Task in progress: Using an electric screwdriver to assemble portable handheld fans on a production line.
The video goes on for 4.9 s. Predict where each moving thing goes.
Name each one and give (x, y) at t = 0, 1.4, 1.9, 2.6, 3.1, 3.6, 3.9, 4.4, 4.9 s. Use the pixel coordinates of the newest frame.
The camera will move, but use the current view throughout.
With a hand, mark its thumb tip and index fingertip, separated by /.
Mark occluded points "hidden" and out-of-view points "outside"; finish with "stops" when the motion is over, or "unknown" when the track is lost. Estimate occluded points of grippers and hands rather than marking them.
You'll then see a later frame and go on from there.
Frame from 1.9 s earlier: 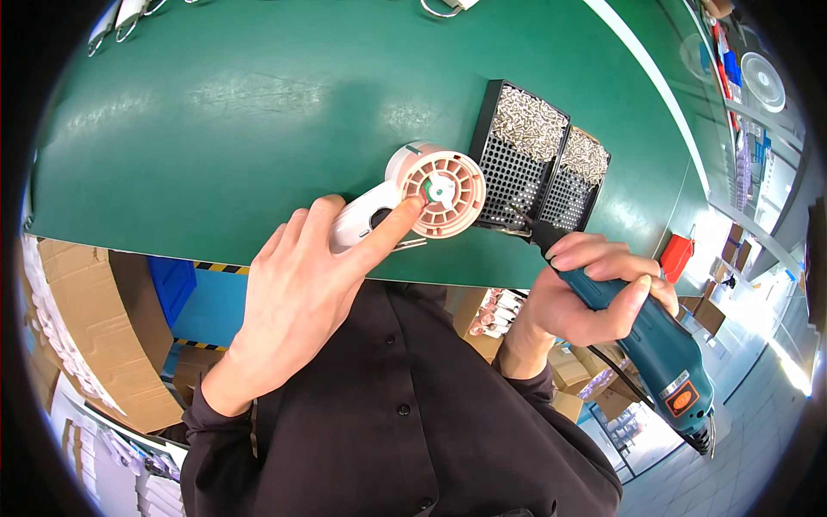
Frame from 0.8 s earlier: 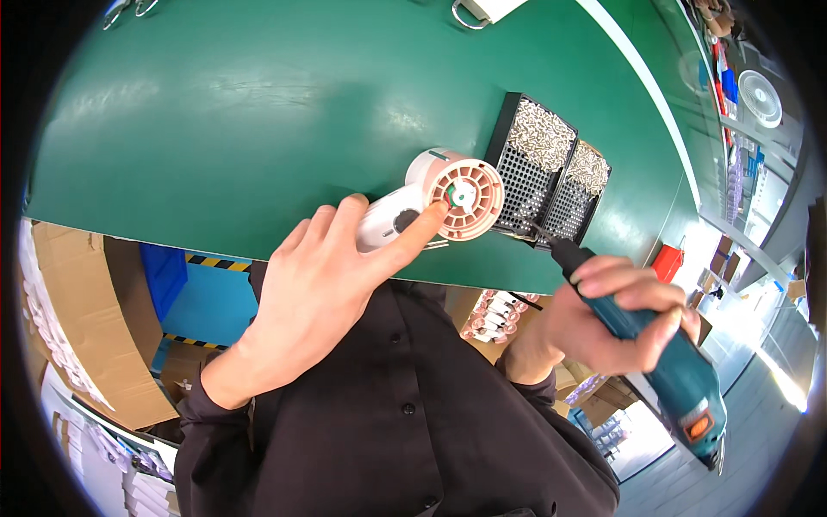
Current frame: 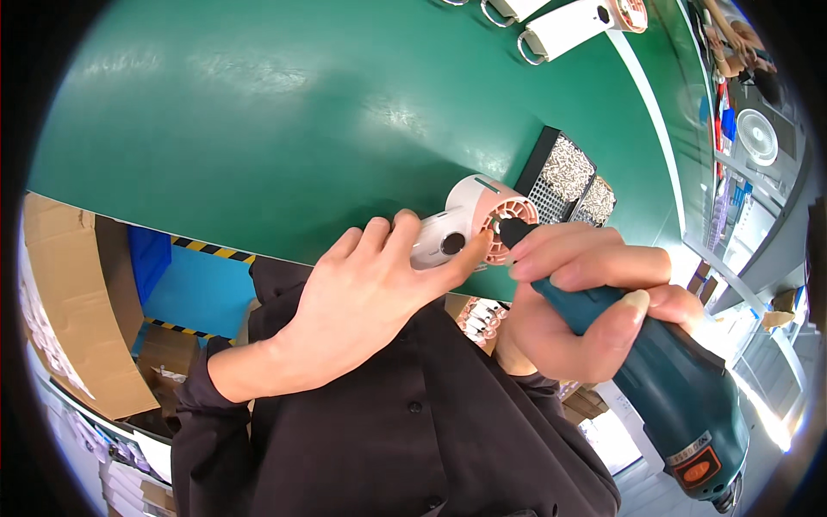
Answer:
teal electric screwdriver: (640, 362) (640, 344) (641, 339) (642, 373) (661, 332) (663, 335) (657, 418) (636, 397) (641, 350)
white and pink handheld fan: (457, 230) (445, 213) (447, 214) (458, 223) (460, 229) (454, 225) (464, 207) (625, 70) (611, 60)
left hand: (399, 268)/(466, 235) (395, 247)/(462, 203) (398, 249)/(465, 204) (402, 259)/(477, 224) (395, 268)/(472, 227) (414, 262)/(422, 202) (426, 248)/(432, 183) (600, 84)/(602, 46) (586, 41)/outside
right hand: (640, 319)/(663, 282) (648, 316)/(655, 313) (644, 309)/(653, 309) (671, 407)/(705, 364) (668, 318)/(679, 288) (634, 273)/(652, 264) (660, 415)/(686, 391) (652, 380)/(661, 376) (661, 338)/(662, 322)

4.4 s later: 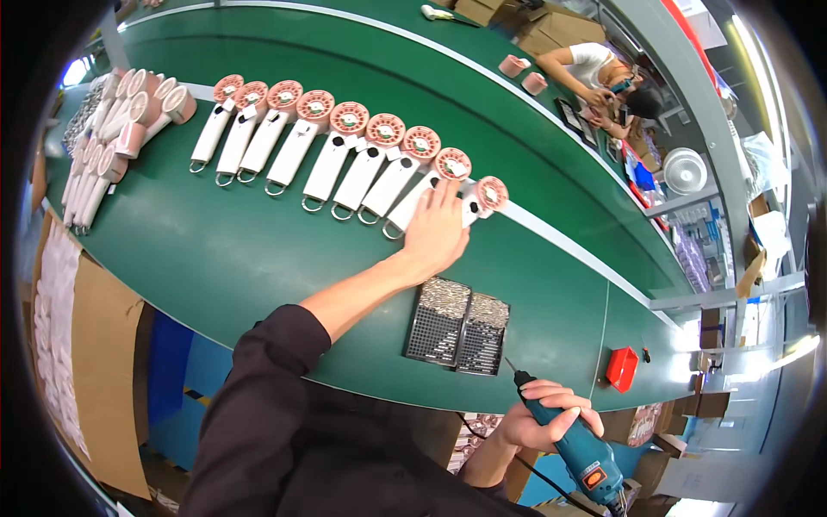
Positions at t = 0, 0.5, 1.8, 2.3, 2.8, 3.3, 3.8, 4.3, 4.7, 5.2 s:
teal electric screwdriver: (569, 433) (545, 392) (491, 389) (537, 384) (530, 360) (524, 365) (480, 386) (464, 383) (515, 386) (510, 380)
white and pink handheld fan: (470, 209) (447, 214) stops
white and pink handheld fan: hidden hidden (177, 202) (274, 267) (262, 278) (347, 298) (373, 294) (375, 293) (366, 289) (366, 320)
left hand: (464, 228)/(454, 201) (433, 206)/(414, 177) (203, 226)/(182, 188) (283, 304)/(291, 234) (278, 299)/(263, 280) (368, 337)/(355, 301) (394, 333)/(375, 298) (395, 333)/(374, 296) (371, 334)/(356, 295) (339, 350)/(362, 312)
right hand: (574, 411)/(590, 405) (552, 371)/(555, 362) (459, 365)/(480, 353) (523, 361)/(542, 348) (511, 333)/(533, 325) (510, 338)/(531, 329) (474, 383)/(497, 355) (451, 380)/(465, 359) (512, 367)/(532, 349) (491, 357)/(512, 350)

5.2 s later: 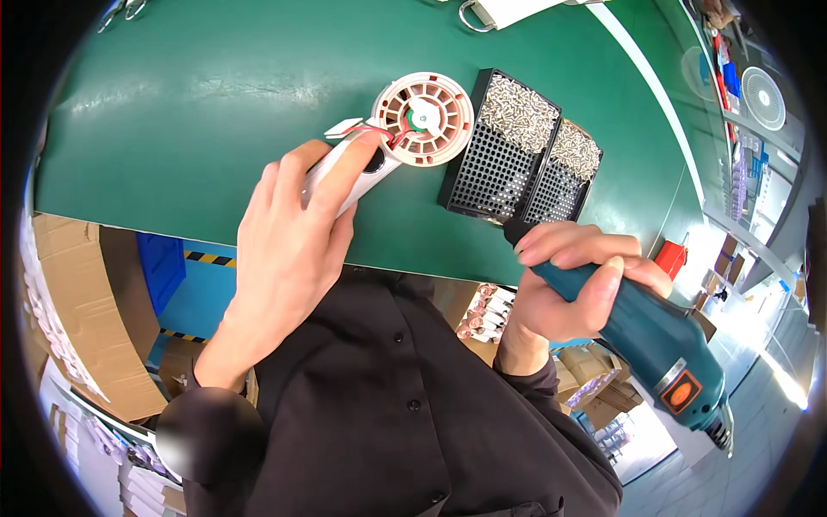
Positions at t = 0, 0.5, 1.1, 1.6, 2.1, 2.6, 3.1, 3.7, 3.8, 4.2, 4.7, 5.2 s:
teal electric screwdriver: (629, 321) (643, 369) (591, 358) (637, 378) (630, 318) (630, 326) (602, 393) (540, 350) (533, 364) (647, 374) (666, 312) (658, 304)
white and pink handheld fan: (381, 149) (391, 191) (393, 192) (394, 189) (391, 188) (388, 193) (387, 208) (388, 206) (386, 207) (389, 206) (391, 196) (393, 194)
left hand: (335, 201)/(373, 136) (350, 241)/(420, 195) (359, 248)/(413, 198) (349, 240)/(419, 189) (350, 241)/(414, 188) (348, 244)/(417, 194) (353, 258)/(410, 214) (365, 258)/(412, 213) (364, 259)/(413, 214) (352, 257)/(411, 211) (345, 246)/(409, 198) (341, 248)/(405, 194)
right hand: (615, 271)/(638, 260) (688, 389)/(725, 333) (570, 310)/(598, 271) (658, 368)/(698, 330) (627, 274)/(656, 260) (636, 290)/(657, 275) (651, 429)/(714, 341) (497, 271)/(537, 215) (491, 266)/(535, 214) (693, 386)/(743, 327) (672, 272)/(680, 263) (656, 260)/(666, 260)

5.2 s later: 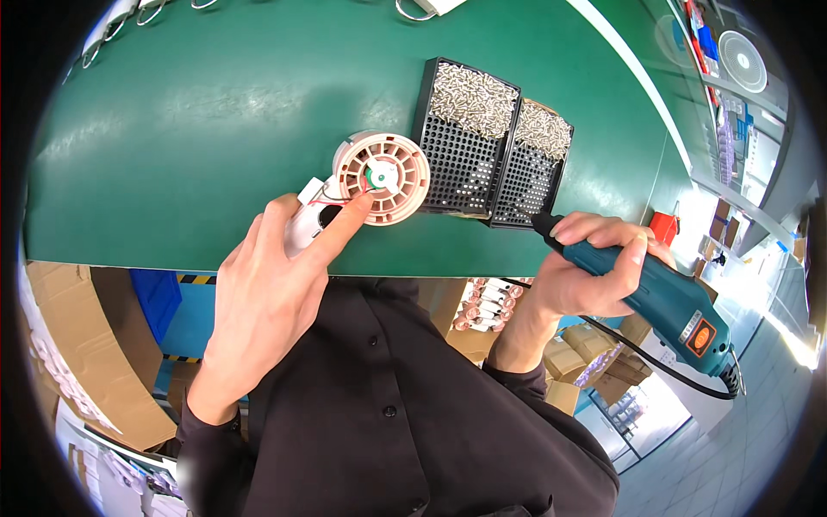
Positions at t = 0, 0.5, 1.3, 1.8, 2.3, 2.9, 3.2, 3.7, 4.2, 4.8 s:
teal electric screwdriver: (646, 284) (658, 309) (642, 274) (631, 277) (655, 491) outside (624, 516) outside outside (640, 317)
white and pink handheld fan: (342, 203) (342, 203) (344, 202) (339, 207) (409, 16) outside (547, 7) outside stops
left hand: (310, 260)/(361, 199) (314, 253)/(368, 198) (318, 257)/(362, 194) (326, 253)/(297, 212) (370, 75)/(348, 15) (506, 14)/outside (518, 26)/outside (466, 6)/outside unknown
right hand: (639, 237)/(651, 237) (670, 281)/(682, 261) (595, 176)/(618, 141) (475, 163)/(544, 151) (659, 508)/(690, 485) (670, 502)/(687, 488) (689, 495)/(708, 476) (716, 496)/(737, 470) (717, 510)/(742, 473) (634, 269)/(661, 252)

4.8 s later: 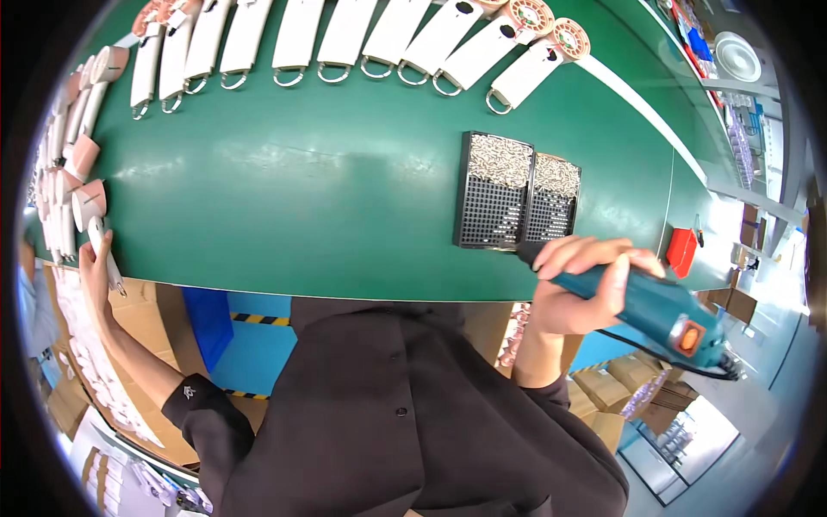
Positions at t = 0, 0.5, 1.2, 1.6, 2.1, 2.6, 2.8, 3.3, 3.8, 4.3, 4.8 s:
teal electric screwdriver: (633, 300) (607, 294) (597, 306) (574, 349) (531, 356) (550, 364) (589, 326) (613, 290) (609, 296) (584, 323) (528, 324)
white and pink handheld fan: (97, 233) (259, 203) (403, 179) (408, 176) (409, 178) (422, 183) (421, 193) (386, 216) (406, 232) (417, 247) (421, 248)
left hand: (104, 235)/(100, 241) (283, 225)/(275, 205) (428, 227)/(404, 183) (431, 224)/(407, 184) (431, 225)/(406, 182) (438, 234)/(415, 194) (437, 243)/(413, 202) (357, 260)/(370, 208) (372, 272)/(416, 229) (381, 285)/(427, 239) (391, 286)/(426, 243)
right hand: (620, 263)/(643, 247) (592, 260)/(611, 244) (577, 267)/(592, 254) (584, 354)/(612, 309) (515, 350)/(543, 318) (536, 375)/(573, 330) (597, 340)/(614, 297) (610, 259)/(626, 244) (608, 268)/(623, 247) (614, 331)/(618, 263) (501, 309)/(522, 272)

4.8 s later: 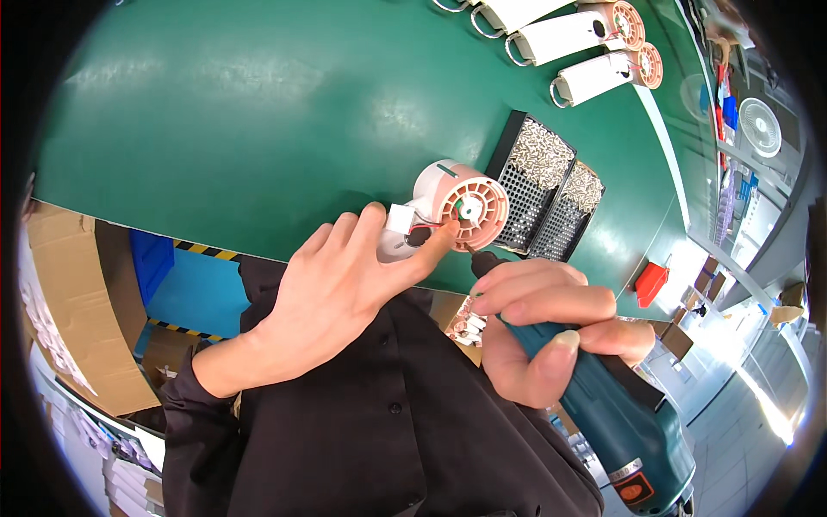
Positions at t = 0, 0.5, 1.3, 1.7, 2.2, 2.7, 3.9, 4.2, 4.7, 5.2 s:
teal electric screwdriver: (589, 388) (637, 377) (631, 330) (634, 381) (633, 370) (591, 385) (631, 337) (633, 346) (626, 406) (643, 333)
white and pink handheld fan: (424, 226) (420, 221) (416, 222) (417, 228) (422, 229) (426, 227) (399, 224) (402, 224) (412, 228) (418, 232)
right hand: (564, 364)/(591, 326) (643, 366)/(674, 343) (639, 300)/(656, 294) (667, 403)/(700, 353) (661, 372)/(699, 316) (557, 331)/(591, 287) (636, 300)/(645, 300) (640, 311)/(651, 311) (645, 428)/(687, 388) (630, 291)/(656, 262)

